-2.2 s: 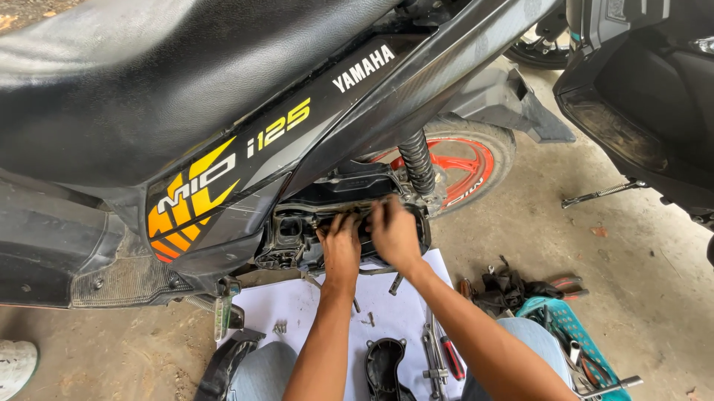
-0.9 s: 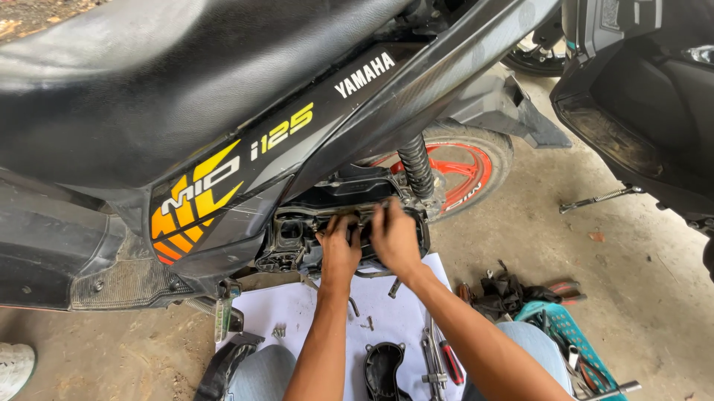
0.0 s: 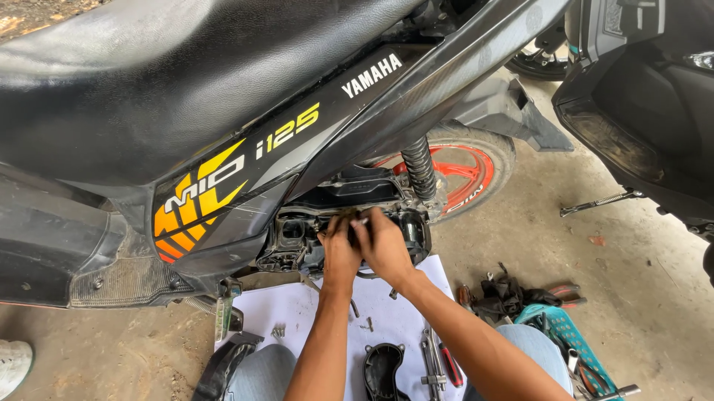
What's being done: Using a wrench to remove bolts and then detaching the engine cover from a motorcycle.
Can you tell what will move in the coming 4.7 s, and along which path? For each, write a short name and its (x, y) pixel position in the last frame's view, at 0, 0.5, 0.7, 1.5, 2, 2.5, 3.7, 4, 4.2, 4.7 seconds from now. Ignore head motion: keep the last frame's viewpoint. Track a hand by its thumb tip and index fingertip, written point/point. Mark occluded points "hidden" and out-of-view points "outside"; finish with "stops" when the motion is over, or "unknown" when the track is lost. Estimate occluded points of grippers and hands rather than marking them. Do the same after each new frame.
right hand: (354, 224)/(362, 220) (397, 214)/(390, 223) (395, 212)/(390, 219) (393, 214)/(390, 218) (353, 228)/(358, 229) (394, 211)/(390, 216) (391, 211)/(387, 214) (350, 232)/(354, 226) (386, 210)/(387, 212) (384, 212)/(384, 211)

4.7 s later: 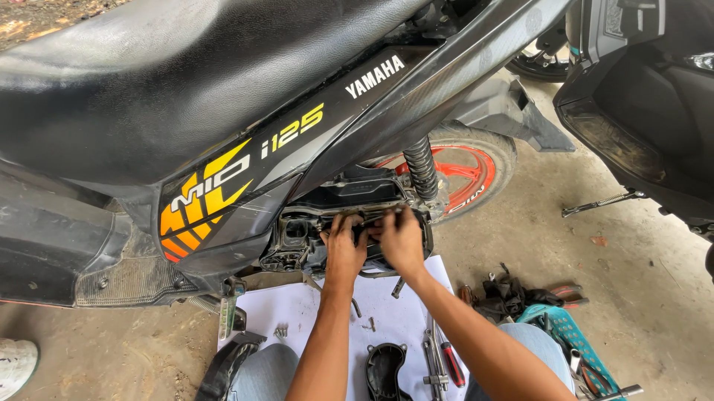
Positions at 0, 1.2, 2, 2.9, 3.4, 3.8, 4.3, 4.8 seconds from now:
small silver wrench: (374, 221) (343, 228) (432, 211) (422, 214) (419, 215) (422, 214) (420, 207) (429, 206)
left hand: (365, 231)/(361, 221) (367, 229)/(360, 219) (365, 217)/(359, 222) (372, 211)/(364, 219) (370, 214)/(362, 224) (366, 213)/(361, 220) (364, 222)/(362, 231) (366, 213)/(361, 218)
right hand: (386, 212)/(386, 210) (347, 230)/(349, 226) (458, 197)/(443, 203) (440, 207)/(427, 209) (439, 208)/(426, 210) (441, 207)/(428, 210) (432, 193)/(424, 204) (452, 195)/(437, 202)

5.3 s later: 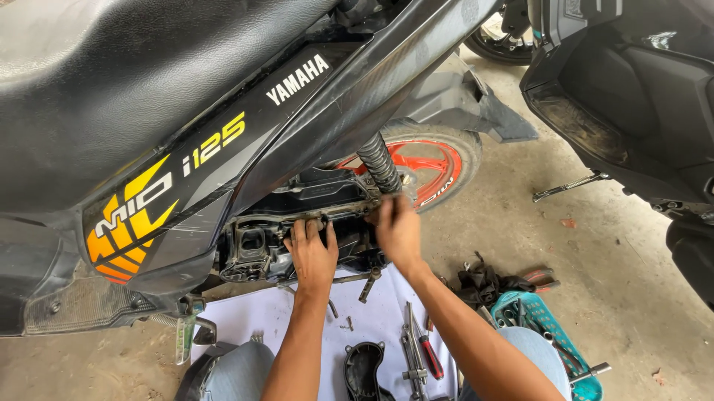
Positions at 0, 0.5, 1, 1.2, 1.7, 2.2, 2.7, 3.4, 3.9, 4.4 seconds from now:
small silver wrench: (374, 208) (390, 210) (373, 206) (369, 207) (383, 214) (383, 213) (355, 223) (380, 211) (384, 214) (363, 219)
left hand: (330, 222)/(323, 228) (367, 228)/(358, 222) (371, 220)/(368, 217) (375, 221)/(368, 218) (373, 221)/(366, 213) (373, 220)/(367, 217) (367, 222)/(365, 221) (374, 227)/(368, 219) (376, 224)/(369, 217) (370, 228)/(364, 222)
right hand: (382, 199)/(383, 203) (412, 199)/(399, 206) (372, 211)/(375, 215) (365, 209)/(369, 216) (407, 203)/(395, 207) (408, 203)/(398, 213) (350, 228)/(355, 224) (399, 197)/(389, 205) (410, 201)/(397, 209) (359, 224)/(365, 225)

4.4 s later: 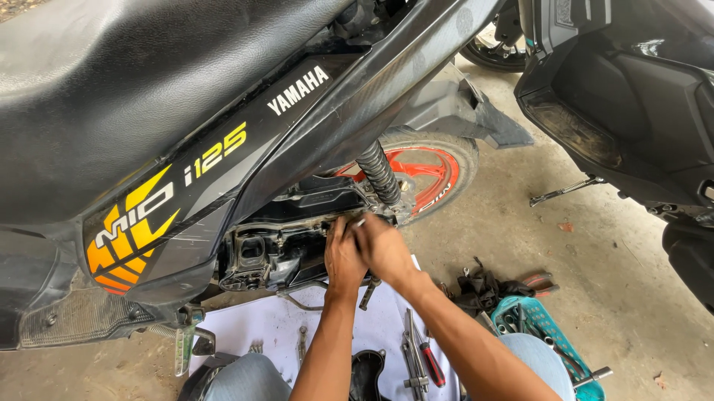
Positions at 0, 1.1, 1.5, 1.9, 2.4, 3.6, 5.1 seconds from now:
small silver wrench: (359, 223) (379, 218) (379, 219) (374, 220) (378, 215) (373, 222) (369, 219)
right hand: (356, 228)/(361, 229) (410, 205)/(396, 212) (405, 208)/(394, 212) (393, 203)/(386, 214) (396, 203)/(386, 211) (386, 212)/(387, 220) (386, 213)/(379, 215)

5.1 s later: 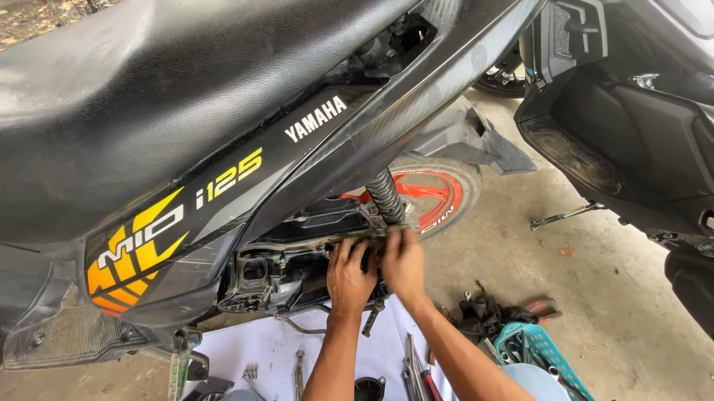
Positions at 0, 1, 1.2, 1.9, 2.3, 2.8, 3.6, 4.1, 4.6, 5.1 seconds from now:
right hand: (394, 231)/(387, 233) (362, 244)/(371, 249) (407, 227)/(396, 234) (372, 243)/(376, 245) (409, 235)/(397, 238) (406, 227)/(396, 235) (378, 231)/(383, 240) (410, 235)/(397, 236) (385, 227)/(388, 234) (410, 231)/(398, 234)

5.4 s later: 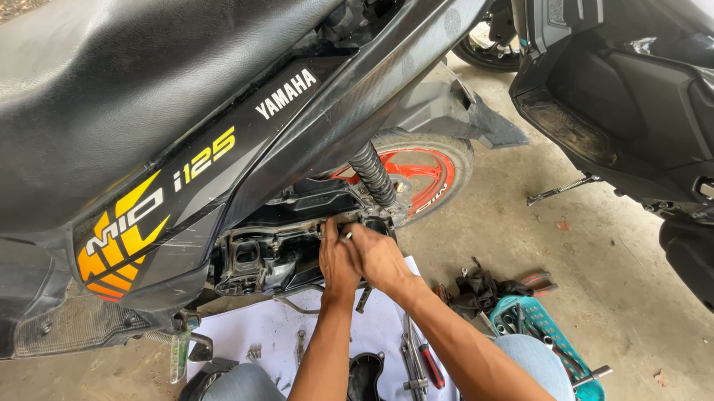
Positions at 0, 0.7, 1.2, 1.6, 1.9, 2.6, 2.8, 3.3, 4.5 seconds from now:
small silver wrench: (347, 235) (379, 226) (377, 226) (374, 228) (368, 224) (377, 226) (375, 227) (365, 226) (377, 227)
left hand: (361, 236)/(351, 226) (369, 237)/(362, 228) (369, 237)/(361, 230) (367, 240)/(361, 230) (366, 241)/(356, 230) (377, 243)/(364, 228) (373, 241)/(362, 229) stops
right hand: (348, 238)/(353, 240) (405, 212)/(393, 217) (400, 217)/(389, 221) (400, 222)/(388, 223) (374, 223)/(374, 226) (399, 216)/(389, 220) (397, 223)/(389, 223) (373, 217)/(377, 225) (400, 217)/(389, 220)

